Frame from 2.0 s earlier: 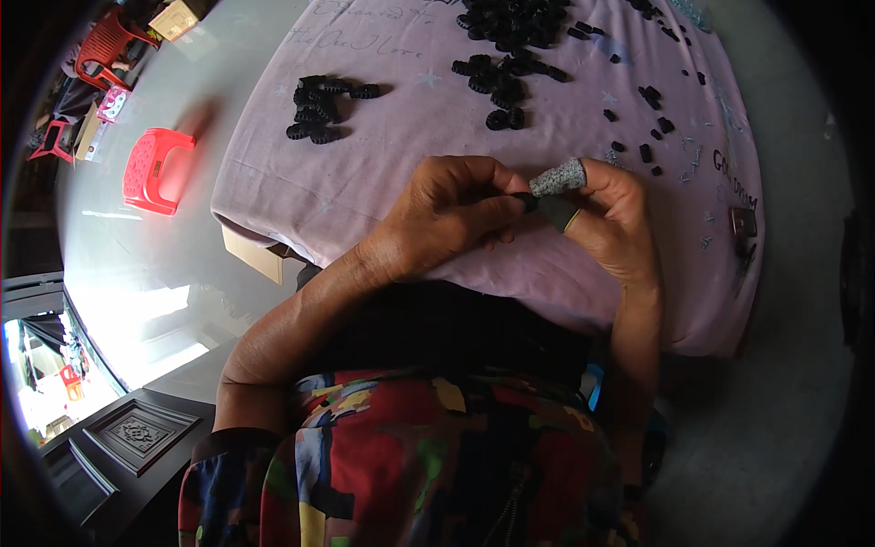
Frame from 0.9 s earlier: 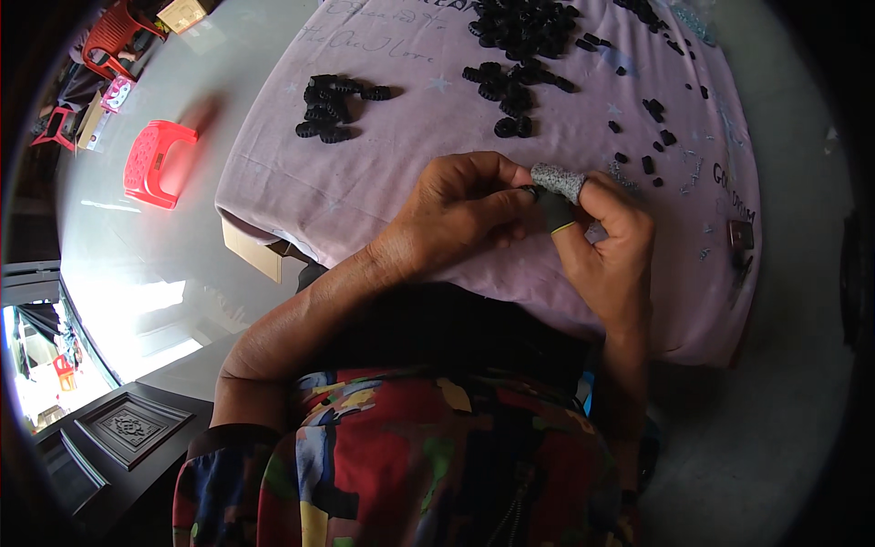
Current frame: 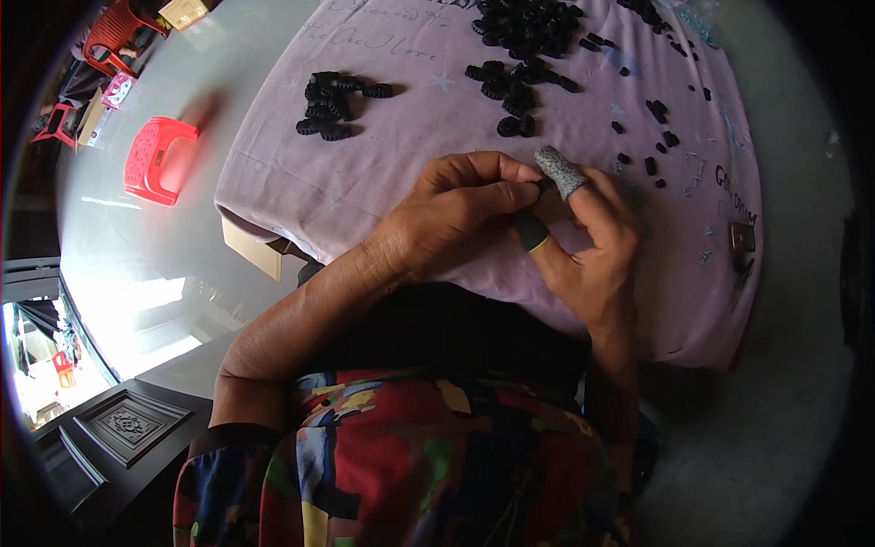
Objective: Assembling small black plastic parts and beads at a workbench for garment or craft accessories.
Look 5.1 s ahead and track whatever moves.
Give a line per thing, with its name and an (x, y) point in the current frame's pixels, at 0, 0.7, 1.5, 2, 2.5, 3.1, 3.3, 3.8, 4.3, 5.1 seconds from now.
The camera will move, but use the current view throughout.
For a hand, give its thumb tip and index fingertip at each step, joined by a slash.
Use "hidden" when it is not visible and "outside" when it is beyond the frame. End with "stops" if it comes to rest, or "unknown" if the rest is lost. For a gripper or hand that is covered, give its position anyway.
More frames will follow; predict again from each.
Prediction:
black ribbed plastic assembly: (543, 185) (542, 191) (531, 194) (446, 128) (350, 84) hidden hidden hidden hidden hidden
left hand: (521, 188)/(541, 181) (525, 197)/(544, 199) (526, 184)/(541, 195) (431, 150)/(444, 128) (361, 124)/(358, 84) outside/(645, 546) outside outside outside outside
right hand: (536, 217)/(547, 166) (540, 214)/(546, 170) (555, 199)/(540, 166) (577, 208)/(584, 188) (687, 189)/(692, 206) (691, 168)/(697, 189) (691, 165)/(696, 182) (688, 165)/(694, 181) stops

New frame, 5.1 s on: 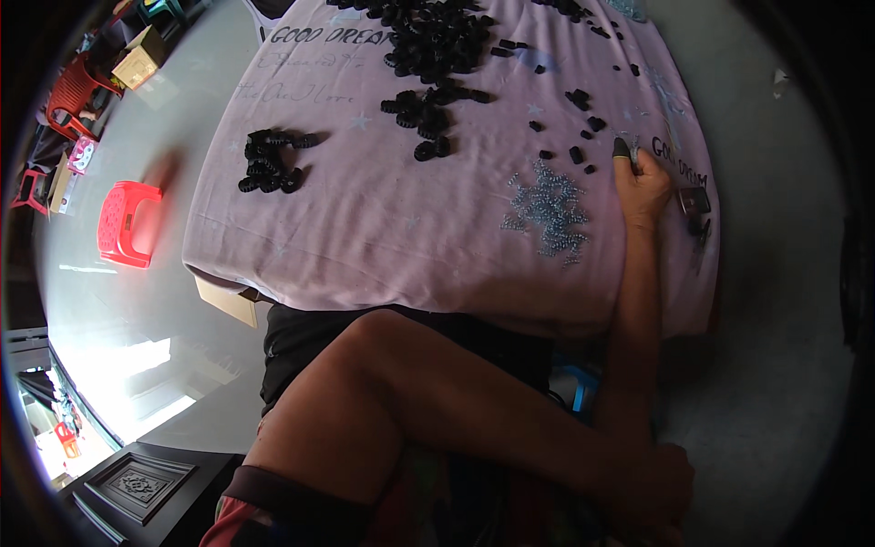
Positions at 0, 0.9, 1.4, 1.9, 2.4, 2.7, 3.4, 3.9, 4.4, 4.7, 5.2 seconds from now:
small black plastic cap: (589, 168) (589, 168) (589, 168) (569, 171) (546, 174) (534, 170) (534, 170) hidden hidden hidden hidden
small black plastic cylinder: (577, 155) (577, 155) (577, 155) (559, 156) (540, 157) (519, 156) stops
small black plastic cap: (545, 155) (545, 155) (545, 155) (551, 160) (529, 158) (510, 157) stops
left hand: outside/(663, 541) outside (633, 413)/(645, 386) (558, 251)/(561, 187) (507, 238)/(523, 194) (497, 219)/(513, 190) (506, 208)/(515, 190) (505, 190)/(505, 174) (506, 176)/(492, 165) (505, 176)/(489, 169) (449, 155)/(447, 131)
right hand: (617, 145)/(630, 161) (624, 145)/(635, 162) (606, 160)/(616, 160) (582, 180)/(585, 172) (569, 175)/(570, 171) (560, 169)/(567, 169) (561, 157)/(566, 165) (540, 162)/(539, 154) (524, 182)/(515, 167) (523, 186)/(510, 172) (535, 165)/(528, 145)

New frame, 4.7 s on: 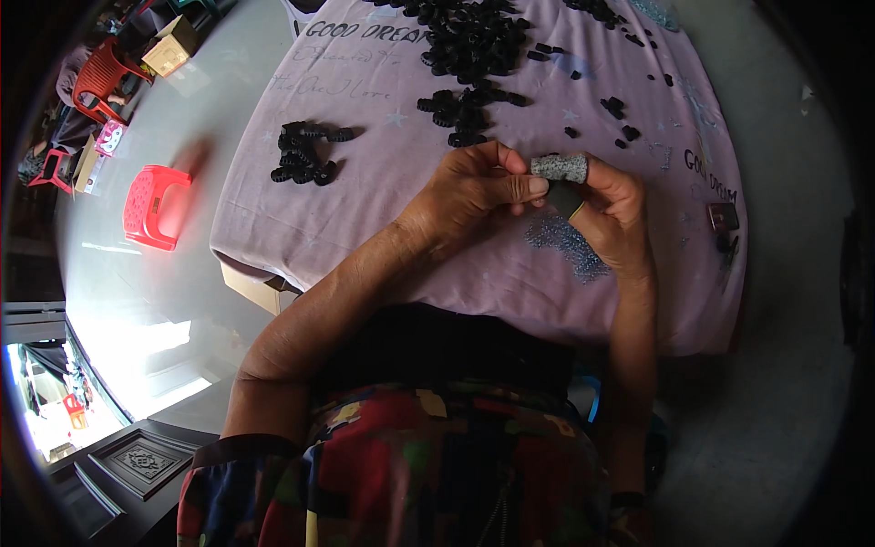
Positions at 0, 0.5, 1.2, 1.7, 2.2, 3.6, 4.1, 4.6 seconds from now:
round black plastic part: (476, 138) (477, 143) (479, 149) (504, 155) (522, 186) (515, 175) (525, 179) (525, 181)
left hand: (538, 181)/(523, 173) (483, 157)/(482, 133) (473, 158)/(484, 139) (497, 168)/(501, 157) (517, 190)/(530, 182) (516, 177)/(519, 172) (520, 179)/(530, 178) (517, 182)/(529, 177)
right hand: (556, 192)/(544, 177) (568, 171)/(562, 151) (565, 170)/(563, 157) (565, 172)/(561, 155) (559, 183)/(553, 161) (575, 186)/(568, 163) (544, 186)/(548, 167) (541, 193)/(542, 171)

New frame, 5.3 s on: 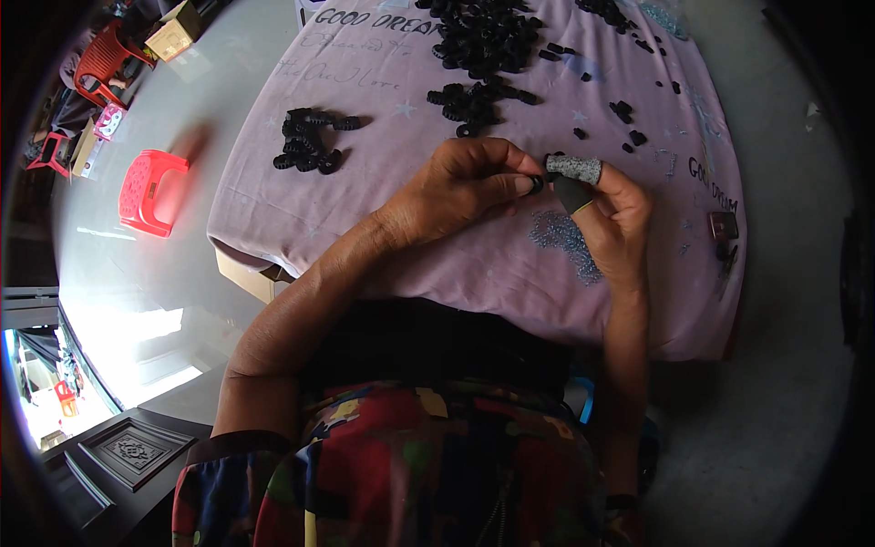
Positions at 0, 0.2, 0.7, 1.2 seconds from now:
right hand: (562, 187)/(555, 165) (557, 189)/(550, 169) (556, 190)/(546, 172) (551, 198)/(545, 184)

